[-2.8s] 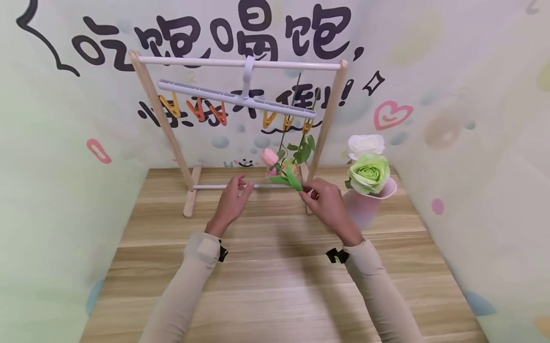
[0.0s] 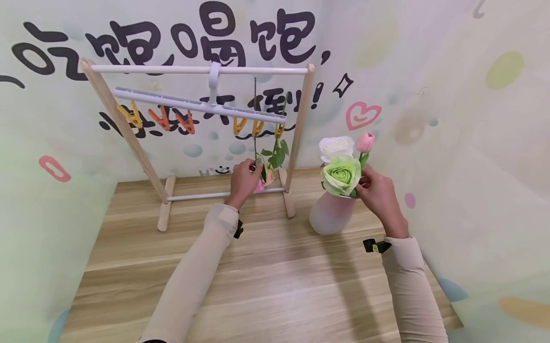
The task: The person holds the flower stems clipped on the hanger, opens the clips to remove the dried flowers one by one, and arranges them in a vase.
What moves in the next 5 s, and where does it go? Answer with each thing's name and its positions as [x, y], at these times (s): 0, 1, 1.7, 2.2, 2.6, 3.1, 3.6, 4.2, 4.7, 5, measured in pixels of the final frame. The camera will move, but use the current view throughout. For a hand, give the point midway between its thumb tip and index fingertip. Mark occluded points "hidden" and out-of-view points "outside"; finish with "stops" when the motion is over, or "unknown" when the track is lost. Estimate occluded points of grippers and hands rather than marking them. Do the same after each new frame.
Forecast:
pink rose: [258, 168] [256, 172] [251, 173] [252, 174] [251, 175] [249, 177] [238, 198] [226, 219] [218, 230] [217, 230]
left hand: [259, 165] [256, 170] [253, 172] [253, 171] [253, 172] [251, 174] [240, 200] [228, 222] [221, 230] [218, 231]
right hand: [353, 179] [325, 187] [258, 151] [256, 138] [254, 133] [255, 133] [258, 130] [258, 133] [234, 187] [228, 212]

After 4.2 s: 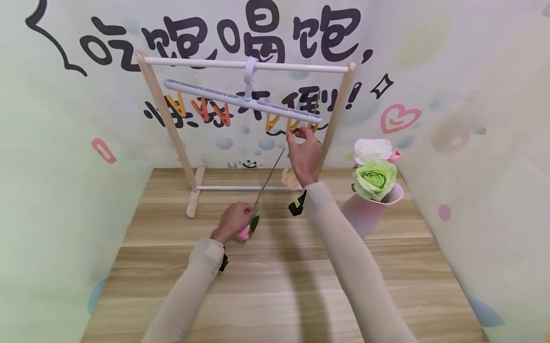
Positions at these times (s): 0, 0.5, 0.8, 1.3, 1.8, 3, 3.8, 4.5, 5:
pink rose: [253, 212] [245, 221] [244, 221] [242, 219] [248, 223] [294, 184] [364, 135] [425, 99] [413, 129]
peach rose: [291, 175] [291, 175] [291, 175] [291, 175] [291, 175] [291, 175] [291, 175] [291, 175] [322, 157]
left hand: [254, 215] [247, 222] [244, 223] [238, 223] [246, 226] [258, 174] [277, 164] [291, 166] [295, 162]
right hand: [291, 131] [263, 182] [255, 206] [248, 216] [255, 221] [311, 202] [371, 168] [413, 127] [402, 153]

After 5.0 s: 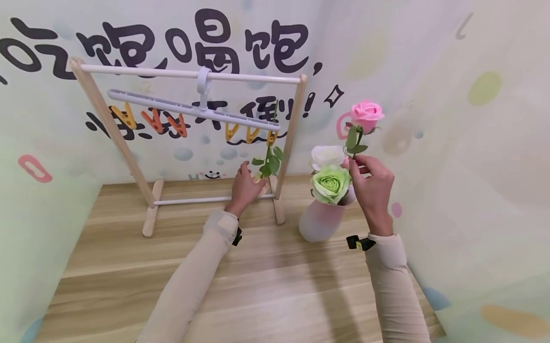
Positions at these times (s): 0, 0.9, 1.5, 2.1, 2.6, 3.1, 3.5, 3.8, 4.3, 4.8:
pink rose: [360, 136] [355, 166] [357, 180] stops
peach rose: [266, 170] [268, 173] [266, 177] [265, 185] [259, 190] [257, 196] [256, 196] [254, 198] [244, 219] [237, 237]
left hand: [257, 170] [259, 169] [260, 179] [259, 189] [258, 197] [256, 199] [255, 198] [251, 200] [241, 224] [233, 241]
right hand: [352, 158] [346, 189] [362, 190] [281, 207] [265, 159] [263, 151] [263, 152] [264, 151] [265, 147] [258, 168]

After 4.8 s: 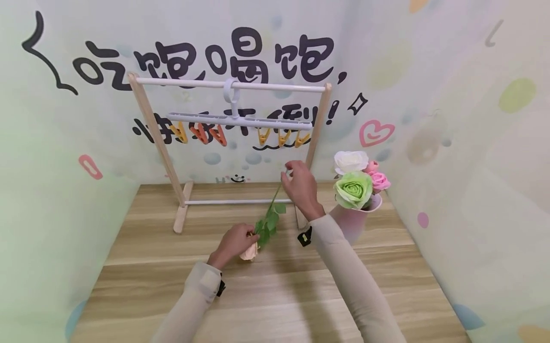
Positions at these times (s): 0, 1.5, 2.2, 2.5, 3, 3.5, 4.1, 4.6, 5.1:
peach rose: [260, 236] [255, 235] [279, 196] [311, 179] [368, 161] [409, 144] [402, 145] [395, 155] [395, 167]
left hand: [256, 239] [238, 214] [233, 208] [223, 204] [198, 195] [178, 189] [167, 177] [168, 169] [174, 168]
right hand: [282, 171] [268, 218] [293, 205] [315, 197] [365, 188] [401, 171] [393, 169] [385, 180] [381, 188]

